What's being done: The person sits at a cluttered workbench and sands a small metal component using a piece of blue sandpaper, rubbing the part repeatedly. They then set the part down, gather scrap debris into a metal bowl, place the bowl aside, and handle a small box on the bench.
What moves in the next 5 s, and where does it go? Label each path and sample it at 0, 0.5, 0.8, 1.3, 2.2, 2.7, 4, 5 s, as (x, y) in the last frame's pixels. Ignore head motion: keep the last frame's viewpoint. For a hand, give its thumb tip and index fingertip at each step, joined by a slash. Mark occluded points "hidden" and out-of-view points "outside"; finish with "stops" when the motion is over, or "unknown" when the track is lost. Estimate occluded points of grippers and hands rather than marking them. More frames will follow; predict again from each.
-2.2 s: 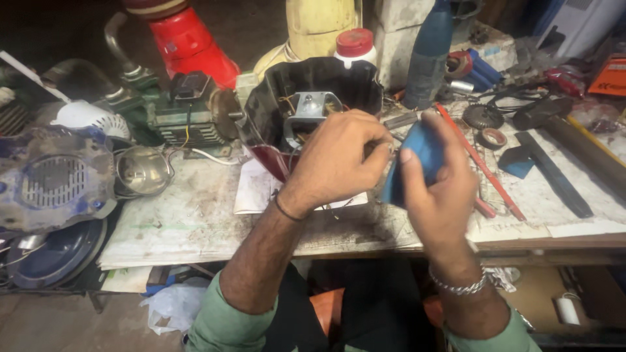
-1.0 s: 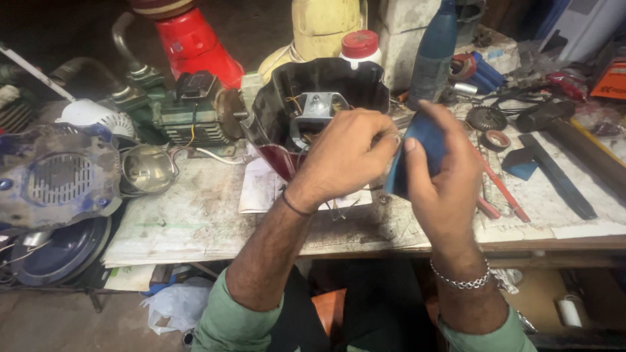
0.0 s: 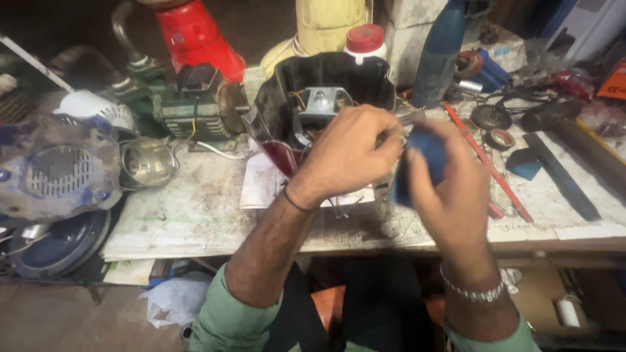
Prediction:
blue sandpaper piece: (422, 163) (414, 175) (418, 177) (419, 174) (427, 174) (424, 175) (429, 177) (428, 180)
right hand: (412, 154)/(420, 122) (407, 161)/(419, 128) (410, 162)/(419, 129) (410, 161)/(420, 128) (416, 165)/(426, 129) (413, 166)/(425, 127) (408, 169)/(415, 127) (408, 175)/(415, 130)

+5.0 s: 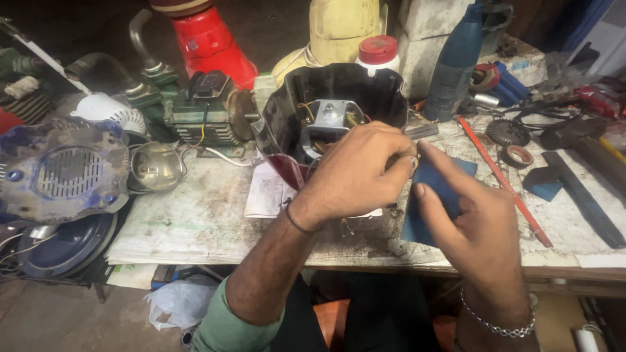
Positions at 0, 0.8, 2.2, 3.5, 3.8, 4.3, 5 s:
blue sandpaper piece: (438, 198) (456, 191) (435, 197) (432, 206) stops
right hand: (417, 191)/(425, 145) (438, 177)/(455, 131) (421, 192)/(436, 139) (416, 204)/(425, 151) stops

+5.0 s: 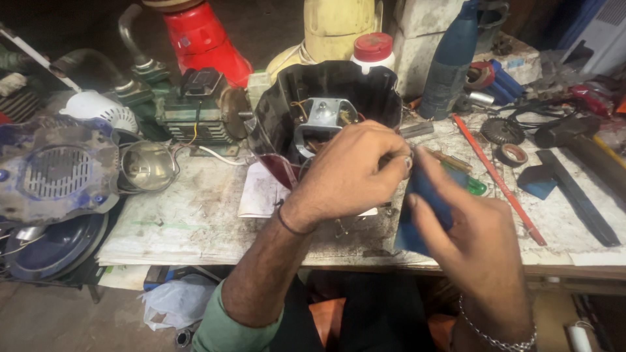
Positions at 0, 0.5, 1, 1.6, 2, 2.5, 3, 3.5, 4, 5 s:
blue sandpaper piece: (427, 205) (432, 204) (432, 201) (440, 202) (428, 203) (470, 192) (467, 182) (469, 165) (494, 159) (436, 159)
left hand: (397, 165)/(395, 168) (399, 164)/(400, 163) (399, 164)/(400, 164) (400, 167)/(398, 166) (399, 164)/(394, 169) (404, 169)/(409, 163) (407, 171)/(412, 156) (404, 171)/(409, 159) (396, 154)/(397, 161) (401, 162)/(400, 163)
right hand: (412, 203)/(422, 149) (418, 195)/(433, 142) (420, 192)/(436, 139) (424, 195)/(444, 140) (413, 200)/(423, 143) (449, 197)/(514, 121) (441, 186)/(513, 124) (459, 178)/(504, 124) (481, 163)/(540, 114) (425, 172)/(433, 134)

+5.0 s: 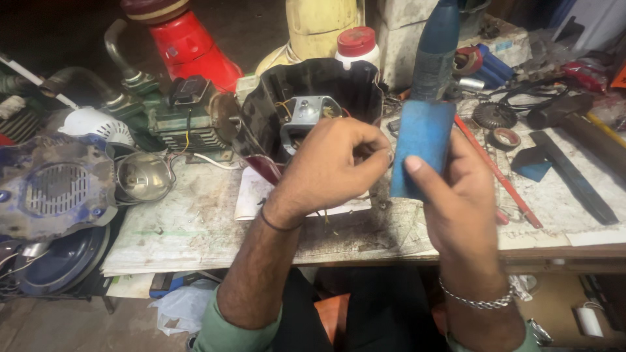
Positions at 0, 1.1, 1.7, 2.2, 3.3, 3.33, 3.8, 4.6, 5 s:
blue sandpaper piece: (423, 150) (418, 166) (412, 168) (405, 173) (424, 164) (430, 161) (438, 167) (421, 176) (414, 176)
left hand: (387, 155)/(388, 156) (385, 160)/(386, 153) (382, 154)/(383, 151) (378, 160)/(380, 151) (384, 153)/(385, 150) (383, 154)/(383, 151) (381, 153)/(380, 160) (382, 165)/(385, 153) (379, 171)/(384, 156)
right hand: (412, 163)/(419, 125) (401, 159)/(405, 147) (398, 161)/(408, 136) (394, 163)/(405, 136) (409, 158)/(430, 127) (414, 156)/(435, 126) (421, 161)/(453, 120) (404, 172)/(428, 116) (399, 167)/(421, 117)

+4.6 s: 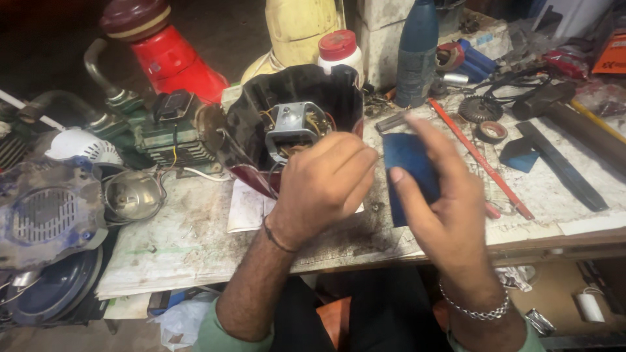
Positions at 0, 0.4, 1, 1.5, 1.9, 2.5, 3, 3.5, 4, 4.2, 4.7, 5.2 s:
blue sandpaper piece: (411, 176) (404, 177) (406, 173) (404, 171) (398, 178) (444, 158) (430, 154) (406, 151) (406, 156) (409, 156) (408, 161) (408, 162)
left hand: (371, 167)/(373, 155) (369, 174)/(372, 159) (369, 180)/(378, 163) (368, 178)/(373, 165) (364, 172)/(367, 158) (369, 177)/(373, 162) (367, 171)/(369, 166) (367, 171)/(369, 165) (371, 177)/(372, 161) (370, 174)/(374, 158) (369, 168)/(369, 161) (358, 172)/(372, 159)
right hand: (394, 173)/(413, 116) (388, 168)/(405, 117) (389, 163)/(404, 118) (387, 163)/(406, 117) (383, 171)/(401, 126) (428, 156)/(489, 92) (414, 158)/(456, 108) (388, 169)/(383, 158) (394, 167)/(385, 155) (393, 168)/(387, 156) (396, 164)/(389, 159) (402, 162)/(394, 159)

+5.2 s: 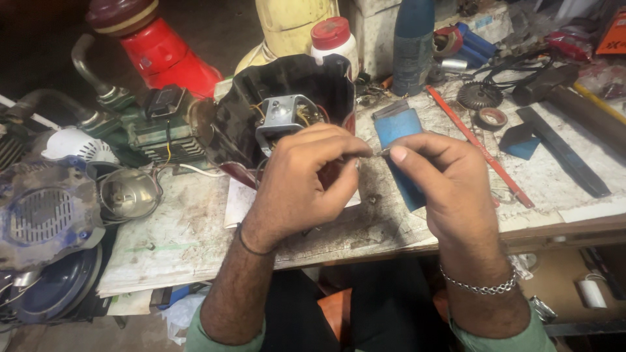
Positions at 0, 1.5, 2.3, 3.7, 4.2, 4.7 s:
blue sandpaper piece: (403, 153) (394, 166) hidden (404, 180) stops
small metal component: (382, 153) (371, 163) hidden (354, 162) (363, 168) (358, 161)
left hand: (352, 165)/(365, 151) (360, 168)/(367, 155) (344, 167)/(365, 127) (344, 169)/(366, 147) (355, 169)/(352, 154) (353, 163)/(346, 152)
right hand: (398, 153)/(390, 150) (389, 161)/(379, 158) (406, 172)/(411, 159) (362, 166)/(366, 153) (365, 169)/(369, 155) (368, 165)/(370, 158)

